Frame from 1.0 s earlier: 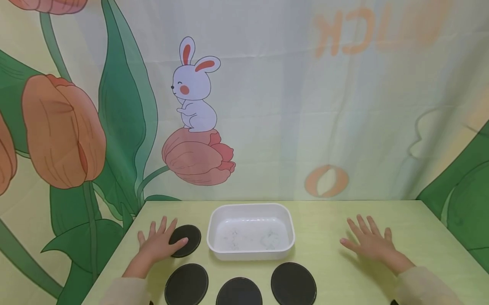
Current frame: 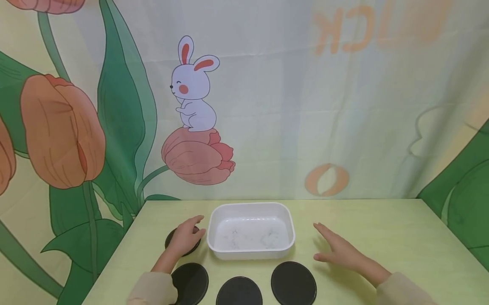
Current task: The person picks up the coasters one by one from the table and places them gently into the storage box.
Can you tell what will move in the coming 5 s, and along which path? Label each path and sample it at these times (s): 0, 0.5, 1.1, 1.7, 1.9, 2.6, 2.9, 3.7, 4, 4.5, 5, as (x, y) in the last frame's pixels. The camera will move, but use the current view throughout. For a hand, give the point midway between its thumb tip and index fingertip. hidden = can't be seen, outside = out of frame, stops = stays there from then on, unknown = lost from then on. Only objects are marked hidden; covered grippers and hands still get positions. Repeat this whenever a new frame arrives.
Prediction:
round black coaster: (293, 283) (293, 283) (293, 283) (294, 283) (294, 283) (294, 283) (295, 285) (271, 273) (257, 244) (244, 226) (240, 223)
right hand: (308, 233) (301, 239) (294, 251) (294, 257) (294, 258) (295, 258) (296, 258) (278, 246) (269, 226) (258, 214) (255, 214)

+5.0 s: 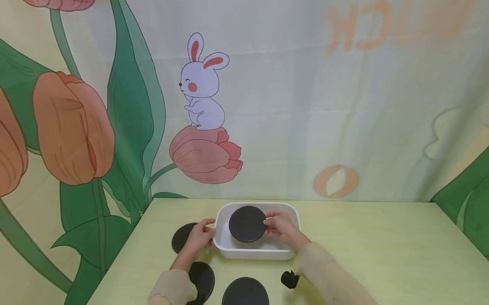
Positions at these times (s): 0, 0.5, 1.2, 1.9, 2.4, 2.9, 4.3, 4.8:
round black coaster: (248, 224) (250, 229) (249, 234) stops
right hand: (262, 214) (263, 218) (266, 219) (262, 225) (259, 250) (255, 267) (252, 279) (253, 279)

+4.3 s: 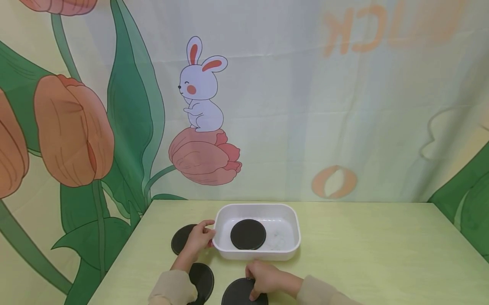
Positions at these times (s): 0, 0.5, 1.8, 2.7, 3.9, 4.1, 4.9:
round black coaster: (244, 297) (245, 297) (243, 292) (241, 237) (247, 230) (247, 231) (248, 233)
right hand: (251, 279) (252, 280) (254, 267) (255, 219) (259, 216) (260, 217) (262, 222)

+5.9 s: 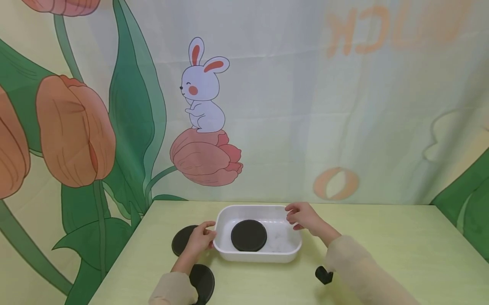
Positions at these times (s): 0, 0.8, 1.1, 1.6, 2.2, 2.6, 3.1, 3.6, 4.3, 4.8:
round black coaster: (195, 286) (195, 286) (195, 286) (195, 286) (195, 286) (195, 286) (192, 286) (193, 285) (194, 284) (203, 263)
left hand: (219, 222) (219, 222) (217, 222) (204, 234) (191, 255) (189, 263) (187, 266) (187, 265) (187, 260) (194, 244)
right hand: (283, 209) (294, 216) stops

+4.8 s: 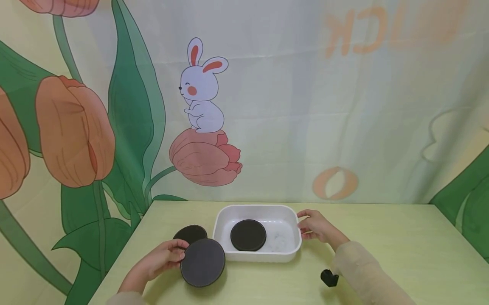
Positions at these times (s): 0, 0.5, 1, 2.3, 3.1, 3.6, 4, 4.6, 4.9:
round black coaster: (202, 263) (226, 237) (240, 229) (247, 229) stops
left hand: (193, 243) (212, 224) (226, 218) (233, 217) (232, 218) (232, 217) (223, 213) (200, 216) (193, 219)

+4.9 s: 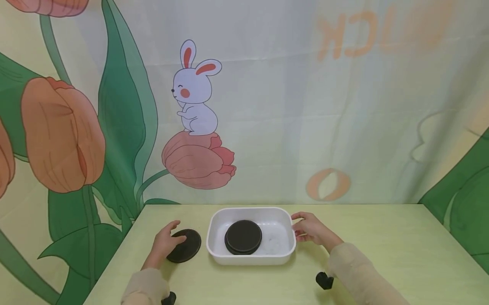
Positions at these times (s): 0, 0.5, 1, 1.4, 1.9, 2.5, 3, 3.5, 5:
round black coaster: (183, 246) (183, 246) (186, 252) (189, 256) (190, 258) (189, 259) (185, 247) (181, 237) (240, 230)
left hand: (187, 223) (183, 230) (183, 235) (185, 240) (185, 241) (181, 240) (178, 230) (173, 222) (227, 216)

